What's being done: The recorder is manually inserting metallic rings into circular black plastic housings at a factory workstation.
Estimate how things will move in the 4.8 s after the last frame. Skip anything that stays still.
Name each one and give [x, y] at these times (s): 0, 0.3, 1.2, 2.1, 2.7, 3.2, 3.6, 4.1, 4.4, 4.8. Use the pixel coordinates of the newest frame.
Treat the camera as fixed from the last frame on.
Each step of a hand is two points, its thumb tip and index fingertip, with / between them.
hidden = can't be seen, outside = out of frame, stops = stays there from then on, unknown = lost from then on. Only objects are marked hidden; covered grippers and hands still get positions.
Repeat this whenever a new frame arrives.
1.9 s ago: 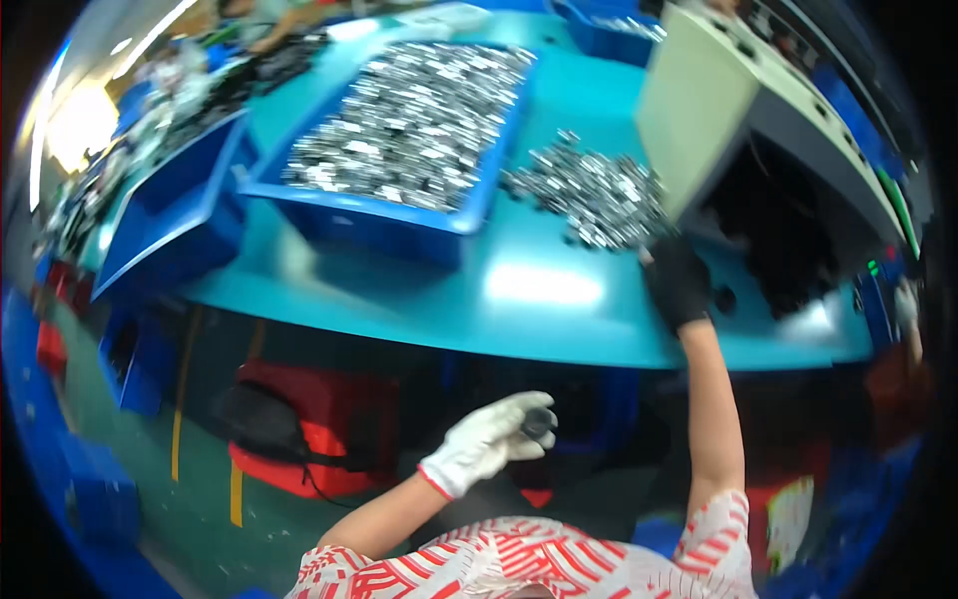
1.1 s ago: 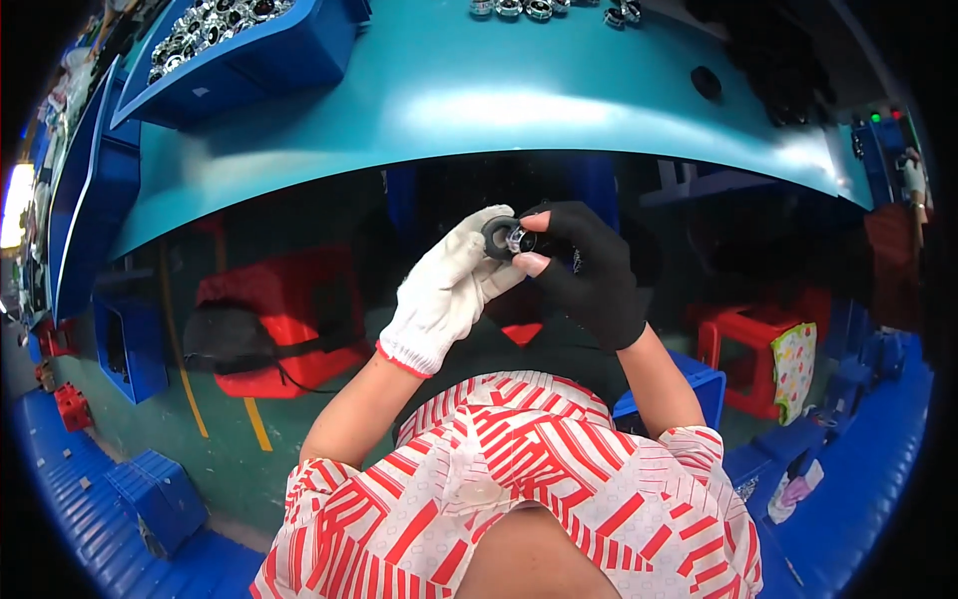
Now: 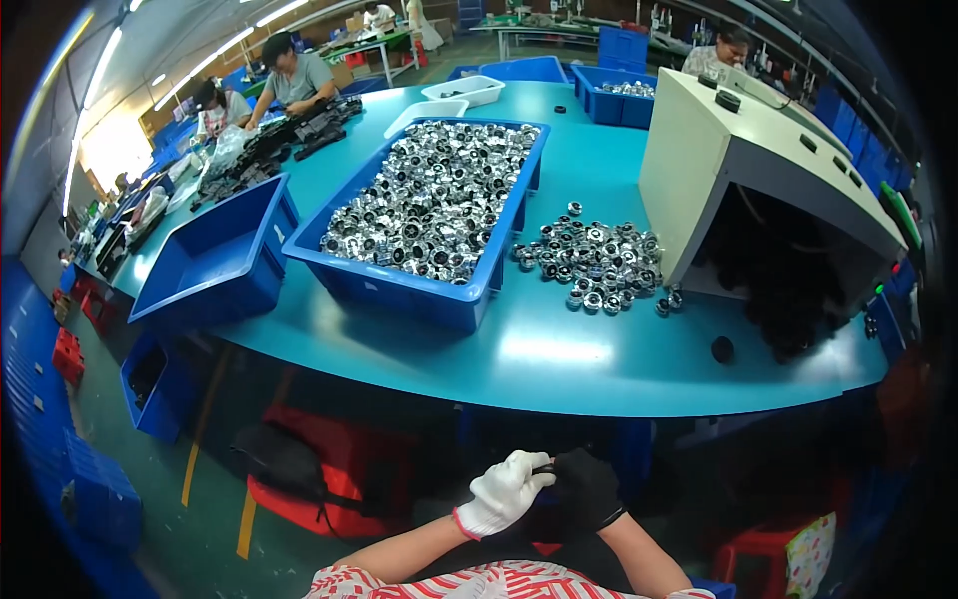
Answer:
black plastic ring housing: [546, 469] [547, 472] [545, 480] [536, 477] [541, 490] [547, 492] stops
shiny metal ring insert: hidden hidden hidden [537, 480] [542, 493] [549, 493] [548, 488] [551, 487] stops
left hand: [552, 477]/[544, 457] [553, 480]/[547, 462] [557, 484]/[561, 480] [541, 479]/[542, 468] [554, 492]/[550, 467] [551, 495]/[551, 470] [556, 488]/[552, 467] [553, 491]/[552, 469] [558, 490]/[554, 467] [555, 497]/[554, 474]
right hand: [554, 474]/[553, 466] [553, 484]/[549, 473] [565, 488]/[564, 471] [544, 493]/[549, 470] [535, 508]/[546, 481] [541, 510]/[550, 478] [543, 499]/[554, 473] [545, 503]/[559, 472] stops

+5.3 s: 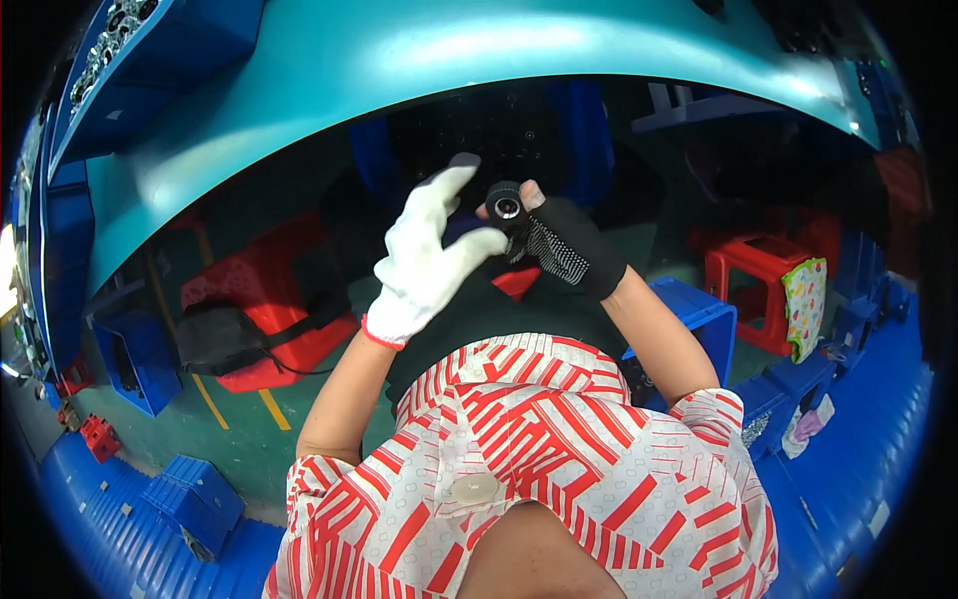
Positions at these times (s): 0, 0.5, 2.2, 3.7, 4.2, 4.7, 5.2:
black plastic ring housing: [709, 4] [709, 4] [474, 215] [453, 194] [480, 199] [482, 207] [477, 219]
shiny metal ring insert: hidden hidden hidden outside [509, 193] [498, 210] [487, 224]
left hand: [497, 232]/[470, 170] [500, 242]/[484, 178] [468, 231]/[465, 187] [444, 194]/[458, 166] [473, 208]/[478, 173] [482, 221]/[479, 182] [495, 237]/[469, 185]
right hand: [520, 186]/[487, 204] [522, 179]/[483, 210] [491, 248]/[483, 183] outside [522, 213]/[520, 174] [510, 225]/[502, 196] [503, 243]/[486, 195]

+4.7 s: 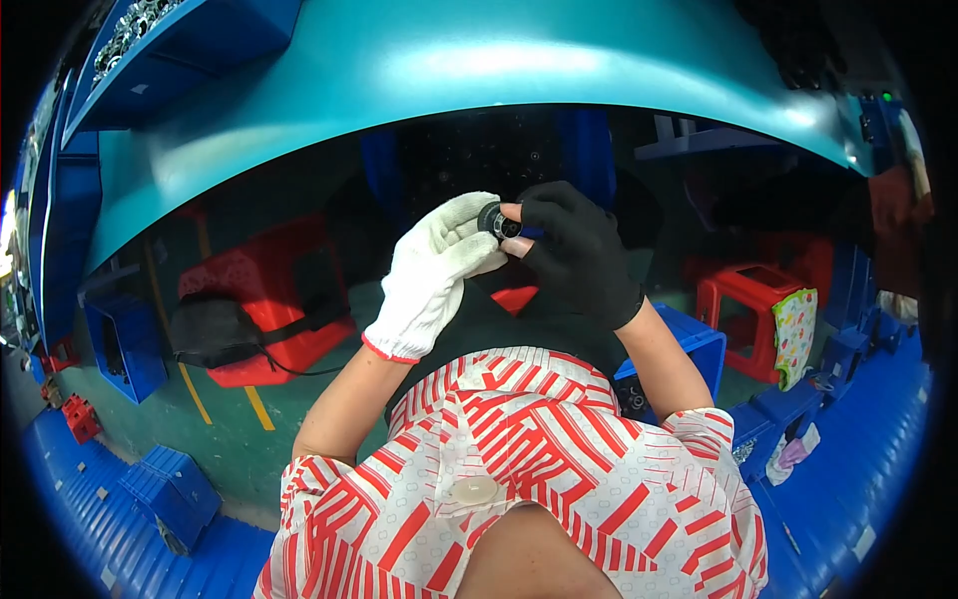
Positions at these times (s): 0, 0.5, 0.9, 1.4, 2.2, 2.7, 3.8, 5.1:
black plastic ring housing: [495, 222] [491, 233] [486, 243] [498, 249] [476, 222] [482, 232] [475, 221] [491, 239]
shiny metal ring insert: [507, 226] [495, 239] [498, 243] [502, 248] [481, 227] [485, 234] [476, 225] [491, 241]
left hand: [492, 236]/[490, 198] [502, 253]/[480, 201] [498, 260]/[493, 215] [513, 287]/[489, 202] [475, 232]/[474, 202] [495, 241]/[484, 207] [485, 229]/[474, 210] [499, 245]/[487, 202]
right hand: [517, 242]/[513, 213] [508, 258]/[497, 211] [505, 261]/[501, 235] [517, 270]/[510, 253] [503, 245]/[508, 198] [493, 257]/[494, 222] [496, 238]/[490, 212] [497, 266]/[493, 226]

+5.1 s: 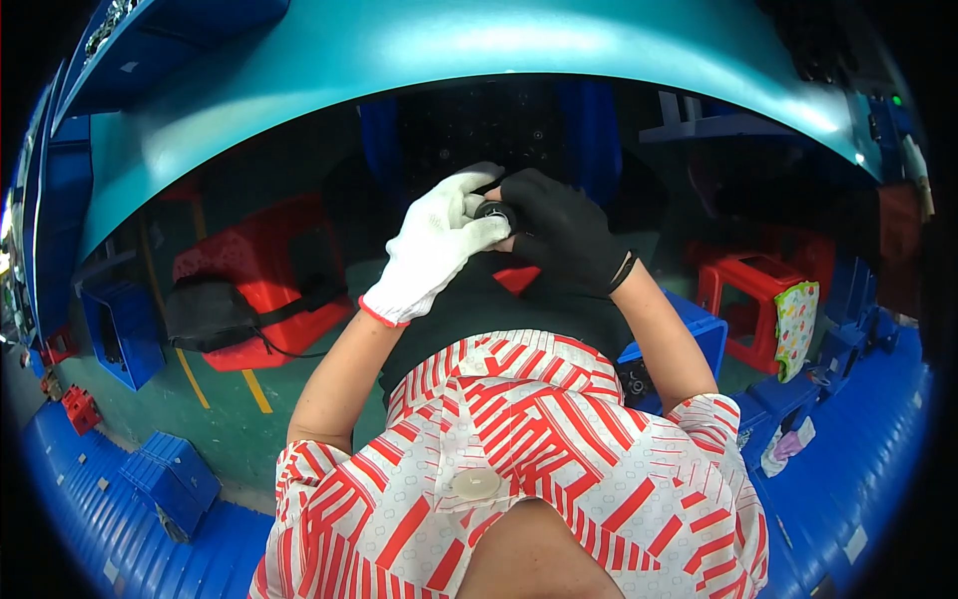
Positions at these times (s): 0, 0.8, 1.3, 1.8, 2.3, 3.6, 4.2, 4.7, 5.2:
black plastic ring housing: hidden hidden hidden hidden hidden hidden [548, 144] [499, 180] [487, 181]
left hand: [504, 223]/[491, 178] [517, 216]/[496, 173] [511, 233]/[502, 186] [503, 219]/[487, 175] [520, 252]/[502, 182] [485, 86]/[484, 13] [497, 155]/[487, 113] [480, 190]/[479, 149] [479, 189]/[498, 145]
right hand: [502, 245]/[498, 203] [498, 232]/[507, 179] [499, 250]/[496, 206] [499, 237]/[498, 186] [538, 193]/[497, 219] outside [556, 183]/[582, 102] [511, 215]/[528, 141] [504, 215]/[509, 149]

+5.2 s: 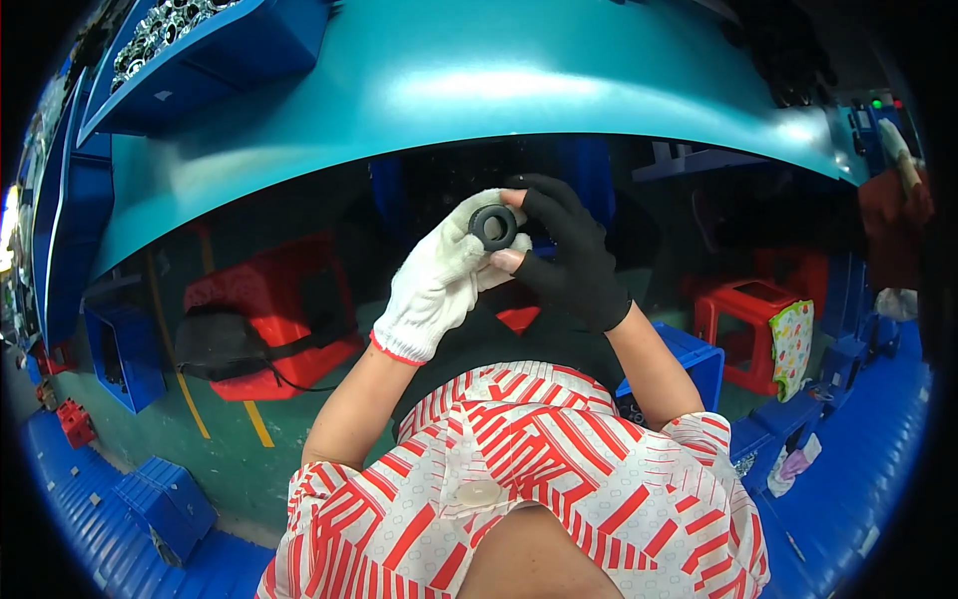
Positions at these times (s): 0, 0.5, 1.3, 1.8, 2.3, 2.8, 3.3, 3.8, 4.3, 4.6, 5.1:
black plastic ring housing: [493, 226] [495, 230] [474, 221] [498, 234] [494, 248] [495, 252] [493, 250] [494, 243] [495, 251] [497, 258] [493, 261]
shiny metal ring insert: outside outside [598, 25] [509, 235] [505, 252] [502, 250] [500, 249] [498, 247] [497, 254] stops
left hand: [486, 233]/[501, 193] [470, 223]/[502, 197] [447, 224]/[479, 192] [484, 237]/[507, 202] [514, 260]/[479, 196] [507, 260]/[495, 214] [507, 257]/[500, 220] [506, 252]/[495, 222] [506, 258]/[498, 237] [508, 264]/[497, 223] [505, 266]/[500, 235]
right hand: [508, 257]/[512, 197] [517, 249]/[521, 200] [602, 30]/[604, 16] [520, 257]/[515, 224] [516, 263]/[515, 226] [506, 266]/[507, 237] [507, 270]/[506, 244] [516, 261]/[503, 229] [513, 265]/[510, 238] [508, 275]/[506, 247] [504, 283]/[505, 259]

